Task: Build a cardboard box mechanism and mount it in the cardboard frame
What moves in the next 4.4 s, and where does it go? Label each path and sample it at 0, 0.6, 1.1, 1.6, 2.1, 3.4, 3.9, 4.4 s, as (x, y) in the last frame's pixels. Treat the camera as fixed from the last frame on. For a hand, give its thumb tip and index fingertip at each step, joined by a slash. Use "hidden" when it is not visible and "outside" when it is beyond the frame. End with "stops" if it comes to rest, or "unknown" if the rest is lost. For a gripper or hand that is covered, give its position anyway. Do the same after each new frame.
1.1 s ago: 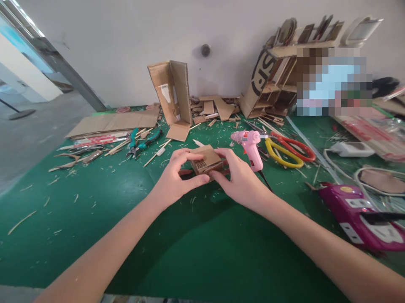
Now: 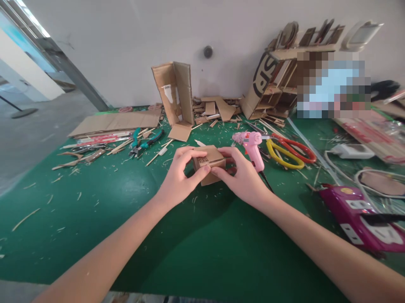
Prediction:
small cardboard box: (209, 164) (207, 173) (208, 169) (208, 171) (208, 174) (209, 170) stops
left hand: (208, 166)/(206, 157) (183, 145)/(209, 160) (208, 191)/(205, 153) (207, 199)/(205, 159) (208, 200)/(203, 165) (204, 200)/(205, 160) (207, 191)/(210, 171) (211, 192)/(208, 166)
right hand: (213, 167)/(216, 153) (209, 194)/(210, 147) (211, 192)/(209, 147) (210, 194)/(206, 160) (211, 197)/(206, 163) (226, 178)/(210, 161) (221, 182)/(216, 178) (227, 183)/(215, 165)

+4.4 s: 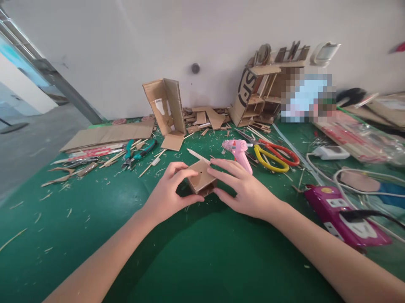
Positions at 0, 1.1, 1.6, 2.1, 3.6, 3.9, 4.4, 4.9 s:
thin metal awl: (215, 157) (215, 157) (215, 157) (215, 157) (231, 135) (217, 148) hidden hidden
left hand: (202, 200)/(197, 174) (194, 189)/(197, 180) (207, 199)/(196, 165) (195, 194)/(199, 177) (215, 186)/(212, 164) (217, 183)/(214, 160) (202, 175)/(220, 164) (203, 175)/(218, 168)
right hand: (216, 190)/(204, 173) (205, 196)/(198, 176) (210, 202)/(201, 175) (238, 179)/(228, 171) (236, 96)/(237, 130) (215, 120)/(227, 144) (213, 123)/(225, 146) (210, 127)/(222, 148)

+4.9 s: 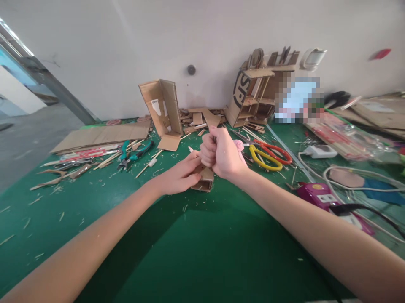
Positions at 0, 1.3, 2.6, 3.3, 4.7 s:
left hand: (201, 175)/(214, 167) (213, 185)/(213, 165) (213, 187)/(213, 163) (211, 181)/(211, 154) (211, 181)/(211, 153)
right hand: (207, 127)/(219, 147) (203, 134)/(215, 153) (213, 113)/(222, 146) (221, 113)/(224, 148) (217, 116)/(222, 148)

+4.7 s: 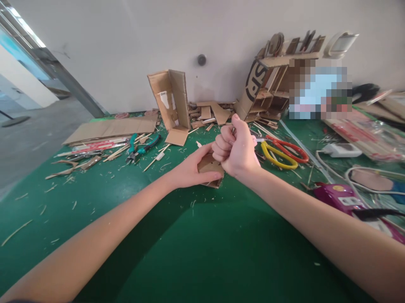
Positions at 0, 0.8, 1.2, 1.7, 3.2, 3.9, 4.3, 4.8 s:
small cardboard box: (211, 171) (211, 170) (211, 171) (211, 171) (210, 171) (210, 173) (210, 173) (207, 179)
left hand: (223, 177)/(223, 148) (222, 176)/(222, 151) (222, 177)/(223, 154) (223, 176)/(222, 155) (223, 176)/(221, 159) (221, 176)/(219, 163) (221, 177)/(219, 156) (202, 143)/(200, 126)
right hand: (233, 107)/(236, 143) (234, 106)/(234, 143) (230, 107)/(234, 143) (230, 107)/(234, 143) (223, 113)/(231, 144) (209, 130)/(224, 149) (208, 134)/(224, 150) (211, 130)/(226, 151)

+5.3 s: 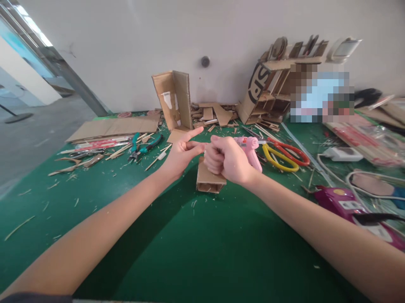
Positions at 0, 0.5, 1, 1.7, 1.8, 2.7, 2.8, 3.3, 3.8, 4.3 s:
left hand: (207, 147)/(203, 129) (212, 153)/(210, 134) (201, 143)/(206, 133) (218, 182)/(222, 138) (215, 170)/(217, 134) (211, 147)/(200, 121) (211, 148)/(198, 120) (211, 150)/(203, 123) (217, 190)/(227, 155) (218, 181)/(224, 151)
right hand: (207, 139)/(226, 156) (206, 142)/(225, 157) (214, 133)/(231, 151) (215, 133)/(232, 151) (215, 133)/(233, 151) (217, 133)/(234, 151) (218, 134)/(235, 151) (218, 135)/(234, 152) (215, 136)/(233, 153) (217, 134)/(233, 149)

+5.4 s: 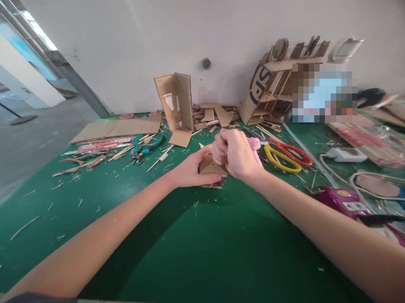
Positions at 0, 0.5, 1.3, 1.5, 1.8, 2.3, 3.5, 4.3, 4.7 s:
small cardboard box: (212, 170) (213, 172) (212, 172) (211, 172) (211, 172) (210, 172) (217, 173) (221, 176) (221, 174)
left hand: (220, 180)/(222, 156) (221, 180)/(220, 158) (220, 181)/(224, 152) (219, 181)/(223, 144) (219, 181)/(223, 143) (219, 182)/(224, 144) (226, 189)/(234, 149) (230, 189)/(237, 160) (230, 187)/(234, 156)
right hand: (217, 133)/(230, 150) (215, 140)/(226, 153) (214, 147)/(220, 164) stops

